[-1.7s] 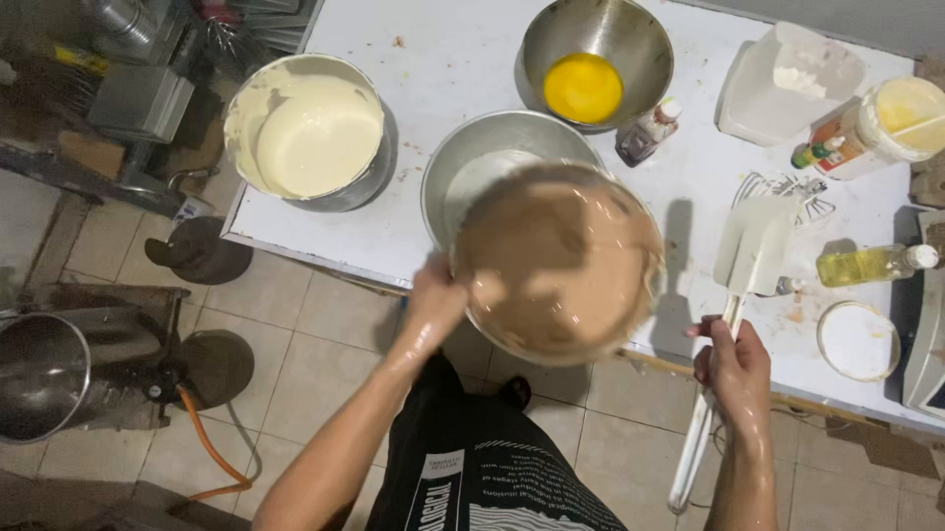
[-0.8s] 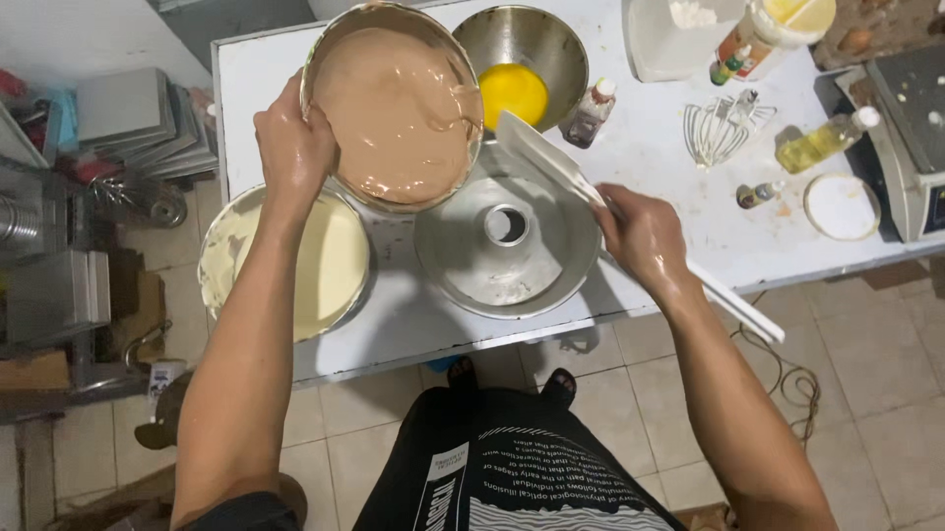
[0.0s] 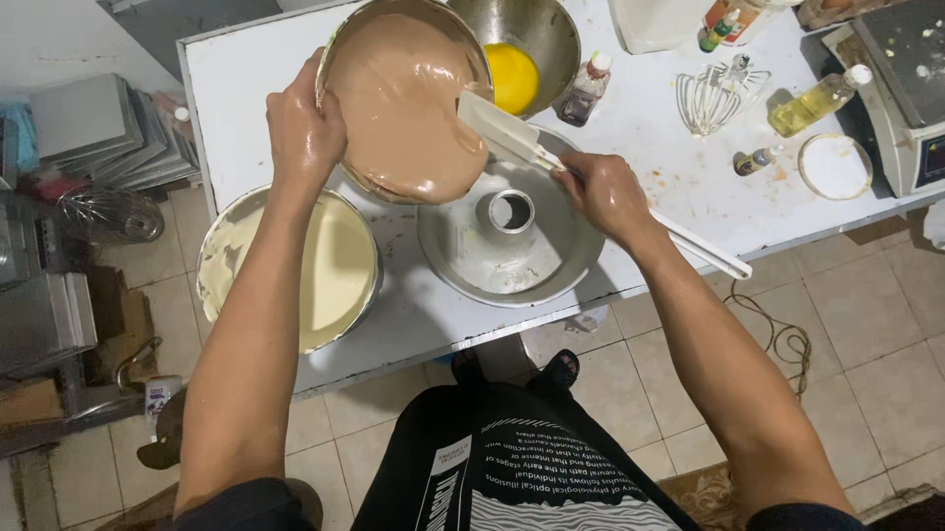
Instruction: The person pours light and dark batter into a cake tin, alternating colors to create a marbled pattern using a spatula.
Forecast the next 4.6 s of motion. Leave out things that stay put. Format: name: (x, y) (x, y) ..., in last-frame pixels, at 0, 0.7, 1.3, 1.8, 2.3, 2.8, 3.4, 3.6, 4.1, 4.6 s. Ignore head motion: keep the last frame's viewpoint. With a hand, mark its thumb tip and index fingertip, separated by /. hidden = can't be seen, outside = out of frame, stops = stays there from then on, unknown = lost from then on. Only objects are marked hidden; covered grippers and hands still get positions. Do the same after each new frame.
steel bowl of brown batter: (405, 100) (385, 110) (492, 124) (654, 159) (567, 208) (546, 248) stops
deep steel bowl of light batter: (291, 268) (291, 268) (291, 268) (291, 268) (291, 268) (291, 268) (315, 228) (420, 190) (563, 151) (581, 157)
long white spatula: (569, 173) (617, 244) (724, 232) (730, 210) (700, 206) (753, 203) (758, 227) (753, 213) (776, 215) (775, 220)
metal tube cake tin: (511, 214) (512, 216) (613, 220) (663, 215) stops
left hand: (316, 99)/(332, 48) (304, 114)/(321, 113) (388, 148)/(384, 127) (480, 225)/(459, 205) (451, 274)/(425, 262) (255, 357)/(257, 370) (233, 269)/(237, 286) (335, 218)/(355, 215) (539, 175)/(559, 162) (569, 168)/(586, 157)
right hand: (558, 169)/(577, 187) (584, 247)/(602, 243) (705, 233)/(706, 232) (721, 211)/(707, 199) (689, 208)/(650, 198) (760, 214)/(749, 191) (756, 236)/(748, 214) (753, 219)/(740, 200) (776, 222)/(763, 199) (774, 225)/(759, 203)

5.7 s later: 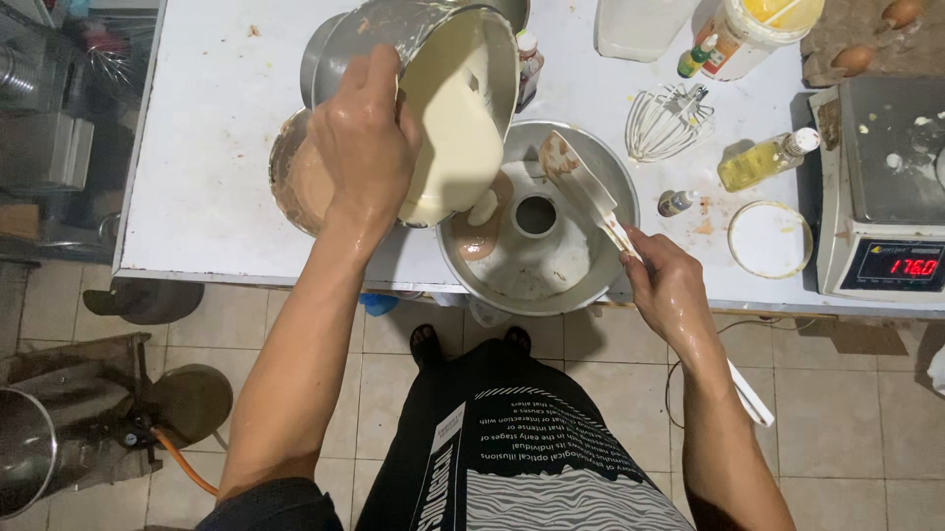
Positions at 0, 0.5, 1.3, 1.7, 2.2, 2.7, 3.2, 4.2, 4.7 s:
steel bowl of brown batter: (301, 177) (301, 177) (301, 177) (301, 177) (301, 177) (301, 177) (301, 177) (348, 122) (414, 105)
deep steel bowl of light batter: (424, 108) (419, 104) (403, 93) (386, 68) (295, 67) (132, 129) (178, 96) (172, 89) (172, 89)
long white spatula: (631, 249) (628, 232) (606, 227) (571, 258) (600, 200) (591, 218) (585, 230) (619, 232) (616, 234)
left hand: (381, 102)/(385, 89) (370, 107)/(373, 90) (312, 94)/(306, 92) (304, 91)/(297, 79) (195, 106)/(176, 107) (67, 189)/(55, 177) (136, 147)/(119, 154) (268, 167)/(276, 174) (337, 128)/(335, 139)
right hand: (627, 256)/(625, 227) (624, 235)/(617, 210) (595, 223)/(590, 202) (554, 255)/(543, 234) (603, 212)/(587, 189) (588, 222)/(588, 189) (583, 236)/(580, 204) (617, 240)/(610, 204) (615, 241)/(606, 210)

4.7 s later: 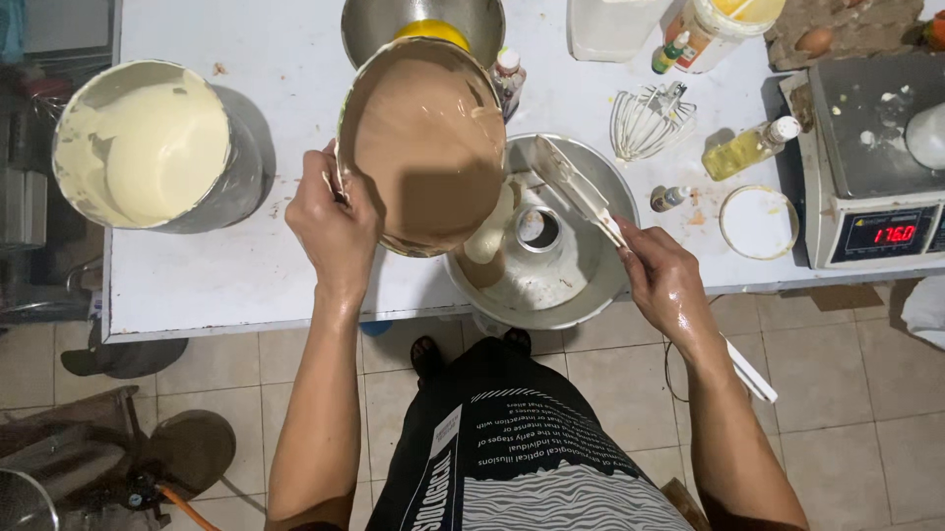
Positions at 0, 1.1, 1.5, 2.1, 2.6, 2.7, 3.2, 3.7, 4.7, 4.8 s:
steel bowl of brown batter: (421, 148) (407, 138) (403, 156) (402, 131) (357, 194) (348, 224) (332, 243) stops
deep steel bowl of light batter: (152, 146) (152, 146) (152, 146) (152, 146) (152, 146) (152, 146) (154, 148) (169, 84) (426, 109) (429, 110)
long white spatula: (623, 243) (618, 243) (611, 238) (599, 268) (631, 233) (638, 232) (622, 231) (631, 241) (629, 248) (629, 249)
left hand: (337, 174)/(337, 186) (313, 164)/(319, 176) (312, 191)/(312, 197) (325, 183)/(326, 190) (296, 244)/(290, 252) (291, 276)/(287, 282) (132, 197)/(117, 224) (76, 140)/(81, 149) (363, 125)/(375, 122) (367, 123)/(380, 127)
right hand: (624, 250)/(611, 220) (617, 246)/(607, 219) (607, 242)/(599, 219) (585, 265)/(572, 237) (630, 243)/(611, 218) (633, 238)/(618, 210) (622, 240)/(616, 207) (632, 248)/(623, 212) stops

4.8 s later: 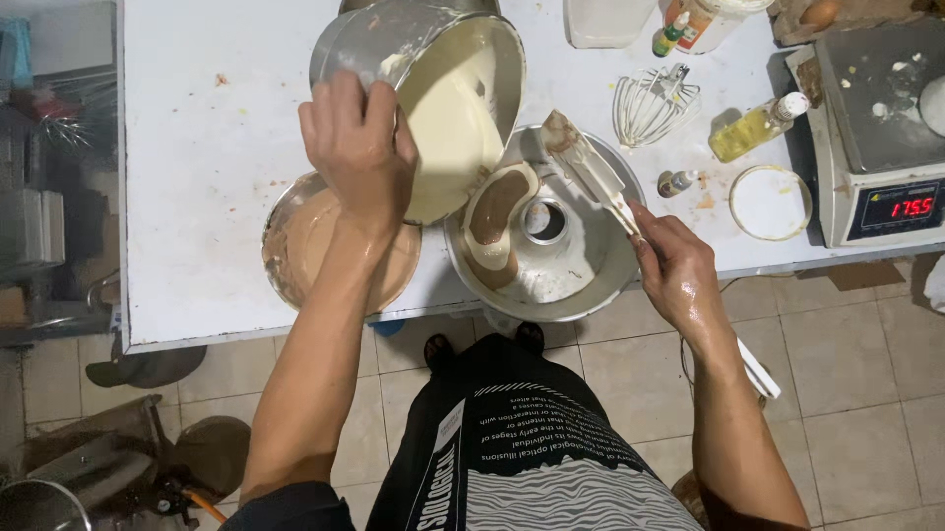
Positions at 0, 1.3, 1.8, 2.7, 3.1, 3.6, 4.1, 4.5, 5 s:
steel bowl of brown batter: (340, 245) (340, 245) (340, 245) (340, 245) (340, 245) (340, 245) (340, 245) (340, 245) (324, 266)
deep steel bowl of light batter: (427, 106) (447, 106) (449, 105) (448, 104) (422, 106) (407, 86) (237, 64) (238, 82) (236, 83)
long white spatula: (636, 236) (641, 237) (643, 237) (637, 235) (621, 228) (598, 221) (657, 228) (644, 233) (635, 226)
left hand: (366, 123)/(379, 126) (383, 126)/(405, 128) (381, 118)/(407, 128) (380, 97)/(389, 99) (317, 95)/(328, 89) (309, 83)/(300, 99) (174, 120)/(161, 128) (204, 135)/(207, 162) (245, 300)/(247, 312)
right hand: (638, 237)/(627, 202) (641, 242)/(634, 207) (646, 243)/(636, 206) (638, 238)/(626, 209) (622, 232)/(606, 204) (599, 223)/(583, 186) (662, 245)/(659, 210) (654, 252)/(645, 216) (635, 241)/(625, 211)

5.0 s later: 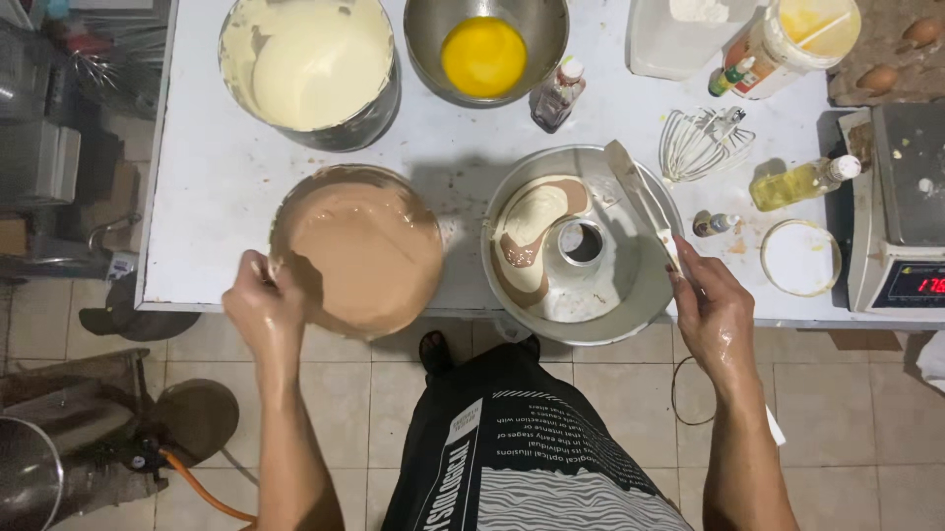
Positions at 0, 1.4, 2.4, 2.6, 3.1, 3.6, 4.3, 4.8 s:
steel bowl of brown batter: (356, 251) (518, 116) (467, 98) (434, 121) (361, 253) (370, 249) stops
deep steel bowl of light batter: (310, 62) (310, 62) (310, 62) (310, 62) (310, 62) (317, 51) (507, 101) (547, 105)
long white spatula: (678, 261) (683, 276) (636, 248) (672, 237) (672, 253) (671, 274) (658, 239) (670, 259)
left hand: (271, 272)/(271, 285) (433, 99)/(435, 112) (362, 122)/(364, 134) (325, 138)/(327, 145) (285, 280)/(286, 286) (249, 92)/(241, 86) (426, 102)/(432, 118) (481, 89)/(494, 110)
right hand: (674, 276)/(670, 245) (689, 289)/(687, 249) (631, 251)/(620, 226) (675, 247)/(656, 233) (670, 260)/(665, 224) (669, 284)/(668, 250) (660, 257)/(654, 216) (675, 272)/(671, 234)

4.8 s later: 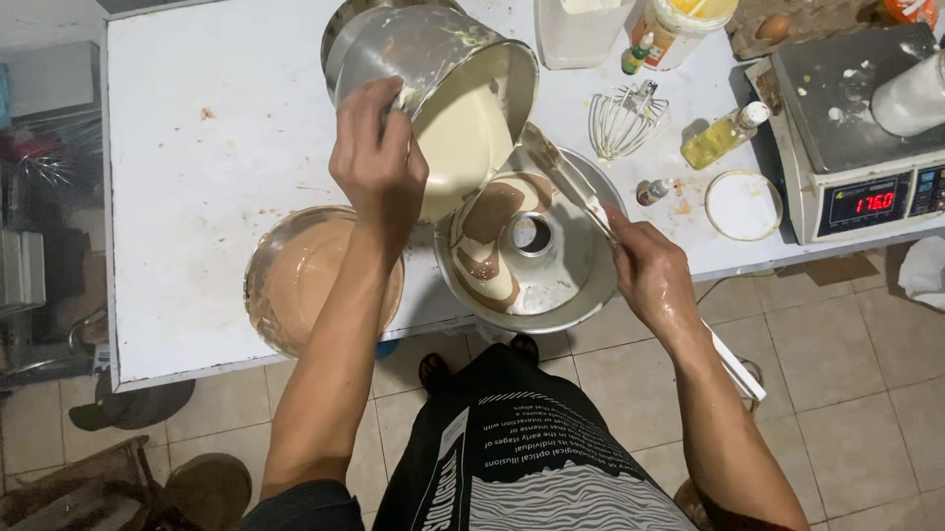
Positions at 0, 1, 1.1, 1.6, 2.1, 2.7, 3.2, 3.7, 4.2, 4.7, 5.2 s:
steel bowl of brown batter: (323, 282) (323, 282) (323, 282) (323, 282) (323, 282) (323, 282) (323, 282) (323, 282) (340, 245) (444, 136) (456, 117)
deep steel bowl of light batter: (440, 114) (462, 108) (462, 109) (451, 104) (411, 96) (292, 92) (215, 97) (205, 130) stops
long white spatula: (610, 232) (616, 230) (616, 230) (616, 236) (590, 263) (638, 249) (636, 241) (624, 248) (602, 243) (608, 239) (618, 248)
left hand: (383, 112)/(401, 129) (397, 120)/(421, 120) (403, 121)/(421, 117) (384, 106)/(400, 95) (327, 119)/(335, 112) (214, 142)/(216, 143) (147, 174)/(139, 176) (277, 268)/(249, 280) (252, 275)/(251, 286) (376, 136)/(366, 134) (380, 113)/(378, 110)
right hand: (618, 243)/(604, 208) (621, 244)/(614, 206) (622, 244)/(616, 207) (621, 244)/(610, 215) (581, 265)/(569, 234) (643, 261)/(630, 230) (641, 255)/(634, 225) (625, 262)/(618, 230) (599, 249)/(589, 232) (611, 247)/(597, 224) (624, 259)/(609, 222)

